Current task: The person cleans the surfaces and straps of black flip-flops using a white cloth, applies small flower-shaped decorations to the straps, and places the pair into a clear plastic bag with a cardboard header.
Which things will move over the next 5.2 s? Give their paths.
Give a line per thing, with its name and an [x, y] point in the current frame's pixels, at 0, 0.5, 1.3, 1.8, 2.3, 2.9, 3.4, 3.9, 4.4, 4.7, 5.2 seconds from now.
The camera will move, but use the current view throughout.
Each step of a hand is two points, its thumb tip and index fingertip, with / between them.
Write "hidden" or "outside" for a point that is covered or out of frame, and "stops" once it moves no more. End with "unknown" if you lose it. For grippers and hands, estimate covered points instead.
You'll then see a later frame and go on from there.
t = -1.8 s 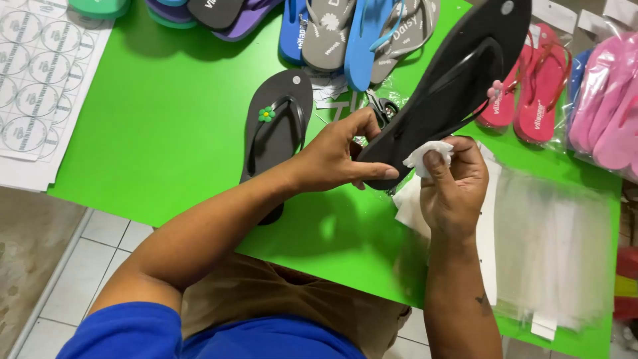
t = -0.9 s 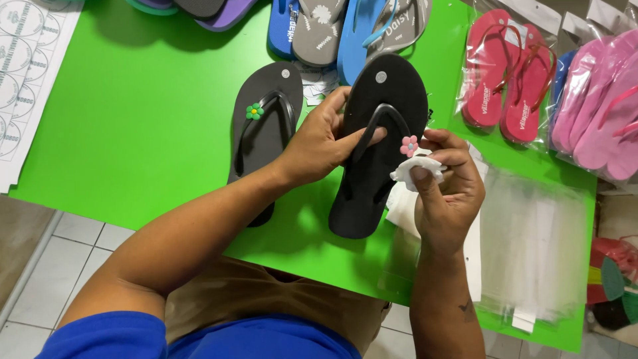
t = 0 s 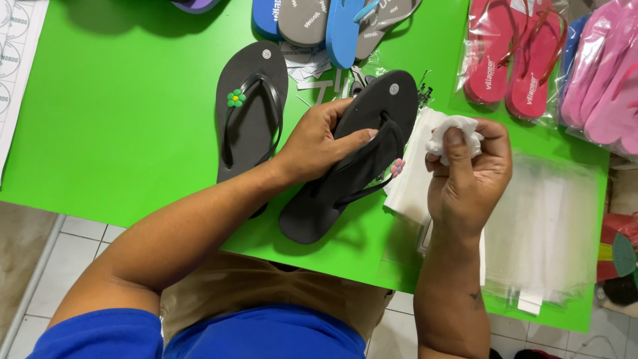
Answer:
black flip-flop with pink flower: [351, 157] [342, 162] [349, 149] [362, 144] [357, 141] [349, 131] [365, 139] [355, 134] [347, 129] [352, 138] [341, 119]
crumpled white cloth: [455, 139] [417, 145] [409, 147] [438, 140] [409, 161] [355, 173] [397, 139] [381, 149] [409, 148] [390, 153] [382, 170]
left hand: [374, 131]/[377, 120] [366, 135]/[363, 134] [369, 113]/[362, 122] [367, 113]/[384, 95] [358, 110]/[369, 87] [348, 98]/[356, 76] [369, 124]/[376, 78] [355, 104]/[366, 74] [352, 101]/[356, 69] [359, 111]/[362, 75] [338, 82]/[340, 63]
right hand: [458, 132]/[471, 130] [417, 141]/[408, 140] [397, 138]/[399, 135] [424, 134]/[433, 131] [396, 145]/[401, 138] [346, 168]/[343, 160] [395, 142]/[399, 131] [380, 161]/[376, 137] [404, 145]/[407, 146] [390, 149]/[386, 132] [377, 165]/[373, 151]

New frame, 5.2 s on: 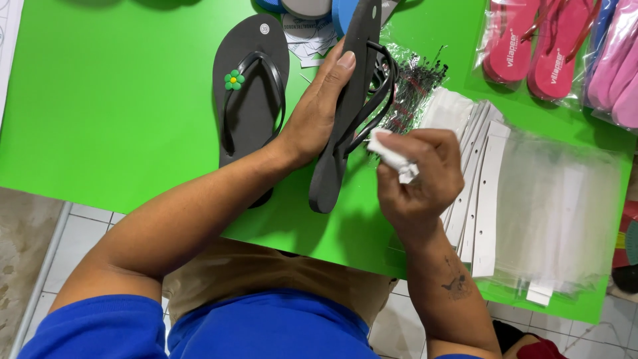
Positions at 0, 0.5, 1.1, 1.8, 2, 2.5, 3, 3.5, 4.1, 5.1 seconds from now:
black flip-flop with pink flower: [349, 100] [348, 95] [372, 127] [360, 121] [356, 124] [355, 95] [363, 96] [353, 106] [372, 127] [373, 147]
crumpled white cloth: [393, 156] [373, 143] [430, 111] [407, 123] [393, 134] [429, 115] [397, 135] [412, 121] [454, 124] [449, 117]
left hand: [347, 58]/[350, 36] [345, 55]/[351, 22] [380, 84]/[371, 67] [364, 65]/[366, 54] [363, 61]/[366, 52] [352, 63]/[348, 34] [364, 84]/[359, 41] [339, 65]/[342, 55] [366, 93]/[376, 70] [398, 126]/[412, 96]
right hand: [387, 150]/[384, 134] [375, 143]/[370, 126] [431, 118]/[430, 111] [408, 131]/[408, 121] [395, 139]/[393, 131] [429, 119]/[436, 115] [388, 128]/[401, 138] [403, 117]/[411, 114] [446, 126]/[459, 120] [452, 116]/[443, 112]

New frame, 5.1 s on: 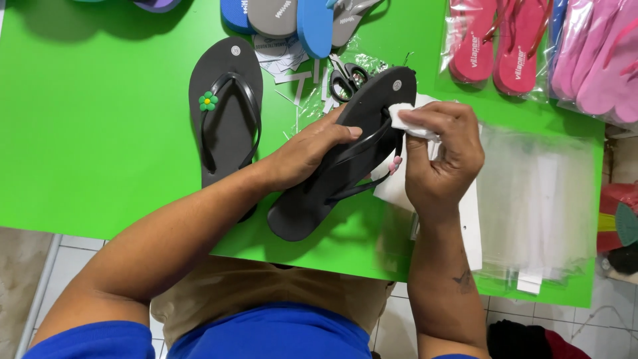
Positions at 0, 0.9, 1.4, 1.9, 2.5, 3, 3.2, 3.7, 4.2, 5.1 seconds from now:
black flip-flop with pink flower: [345, 155] [335, 177] [338, 173] [334, 169] [334, 168] [328, 162] [325, 148] [329, 153] stops
crumpled white cloth: [411, 121] [403, 121] [441, 122] [433, 116] [412, 123] [402, 112] [420, 131] [414, 116] [390, 117] [403, 112]
left hand: [364, 133]/[377, 103] [356, 162]/[374, 150] [356, 160]/[379, 146] [351, 153]/[377, 132] [356, 156]/[386, 133] [349, 148]/[374, 131] [337, 127]/[358, 107] [345, 130]/[366, 111] [346, 128]/[361, 118] [364, 130]/[378, 115]
right hand: [413, 119]/[405, 117] [388, 116]/[408, 114] [439, 102]/[444, 99] [421, 105]/[454, 86] [396, 122]/[420, 109] [400, 113]/[392, 104] [415, 119]/[402, 114] [410, 105]/[412, 100] [392, 118]/[385, 104] [405, 105]/[397, 97]

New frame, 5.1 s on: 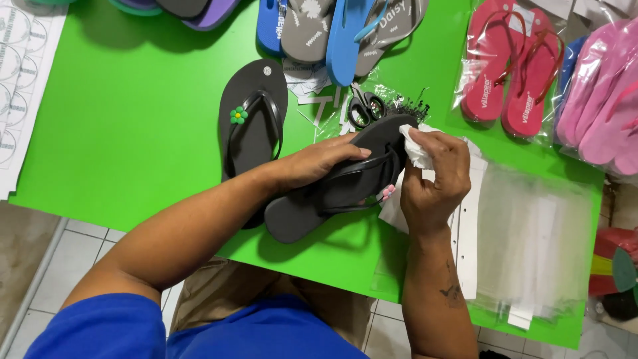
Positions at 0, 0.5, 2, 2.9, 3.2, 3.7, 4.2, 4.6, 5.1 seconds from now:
black flip-flop with pink flower: [343, 178] [345, 178] [346, 158] [348, 134] [362, 146] [361, 128] [359, 114] [356, 108] [345, 98]
crumpled white cloth: [416, 148] [414, 145] [429, 152] [428, 160] [393, 167] [362, 172] [397, 174] [360, 176] [328, 190]
left hand: [380, 160]/[393, 146] [374, 157]/[386, 147] [358, 131]/[372, 120] [335, 108]/[354, 94] [357, 118]/[370, 94] [352, 105]/[369, 119] [343, 104]/[370, 114] [343, 97]/[371, 110] [328, 83]/[366, 107]
right hand: [419, 141]/[412, 134] [426, 150]/[412, 139] [433, 148]/[423, 140] [424, 157]/[427, 151] [390, 154]/[394, 150] [362, 165]/[359, 159] [392, 179]/[398, 164] [362, 168]/[357, 161] [329, 186]/[321, 182]

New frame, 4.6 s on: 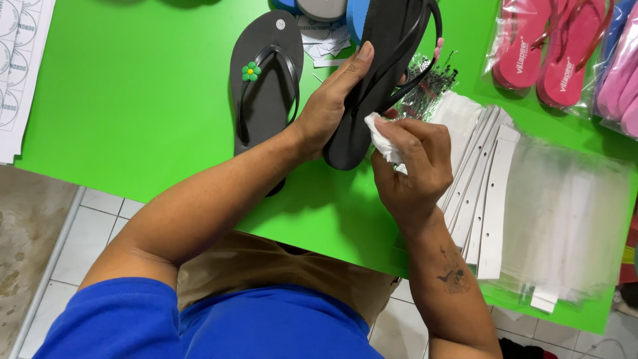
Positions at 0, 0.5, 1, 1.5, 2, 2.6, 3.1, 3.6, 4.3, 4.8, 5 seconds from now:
black flip-flop with pink flower: [381, 62] [369, 50] [369, 52] [389, 115] [387, 136] [390, 109] [385, 78] [363, 48] [341, 24] [363, 143] [379, 108]
crumpled white cloth: [383, 140] [347, 155] [366, 144] [508, 109] [496, 106] [471, 110] [423, 127] [400, 156] [396, 162] [468, 112] [491, 99]
left hand: [368, 46]/[397, 65] [350, 30]/[391, 63] [340, 24]/[396, 59] [396, 119]/[403, 100] [393, 135]/[401, 123] [398, 112]/[403, 83] [387, 79]/[385, 56] [366, 40]/[360, 13] [340, 19]/outside [380, 151]/[400, 122] outside/[402, 65]
right hand: [385, 132]/[381, 121] [348, 152]/[340, 146] [367, 142]/[360, 136] [505, 115]/[508, 103] [490, 107]/[491, 86] [462, 106]/[474, 91] [414, 123]/[420, 110] [394, 154]/[389, 146] [389, 159]/[383, 152] [463, 114]/[469, 109] [479, 101]/[487, 96]

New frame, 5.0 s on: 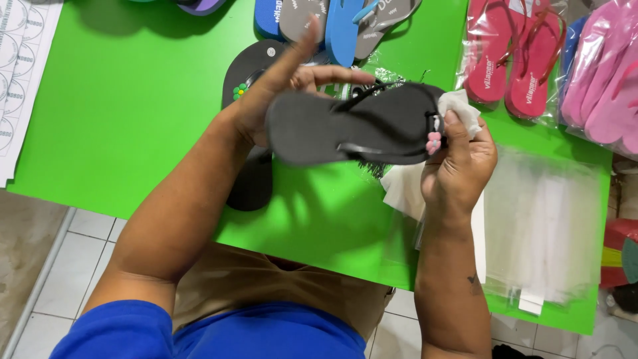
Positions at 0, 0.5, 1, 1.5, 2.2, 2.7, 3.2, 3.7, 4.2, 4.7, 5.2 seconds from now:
black flip-flop with pink flower: [359, 124] [334, 80] [329, 197] [317, 189] [331, 167] [333, 154] [326, 127] [311, 98] [299, 74] [317, 61] [426, 106]
crumpled white cloth: [460, 112] [449, 124] [427, 116] [424, 120] [414, 129] [385, 137] [375, 160] [380, 161] [391, 171] hidden hidden
left hand: [314, 28]/[374, 83] [332, 54]/[328, 57] [381, 143]/[373, 151] [369, 133]/[361, 141] [362, 95]/[354, 107] [348, 77]/[336, 100] [324, 46]/[322, 67] [273, 16]/[278, 40] [223, 6]/[235, 24] [240, 21]/[246, 18] [359, 111]/[362, 83]
right hand: [449, 114]/[456, 110] [446, 124]/[456, 123] [421, 119]/[428, 106] [420, 119]/[423, 107] [411, 127]/[420, 123] [374, 137]/[386, 129] [366, 153]/[367, 150] [371, 156]/[375, 151] [388, 167]/[385, 168] [442, 129]/[437, 110] [508, 109]/[490, 108]

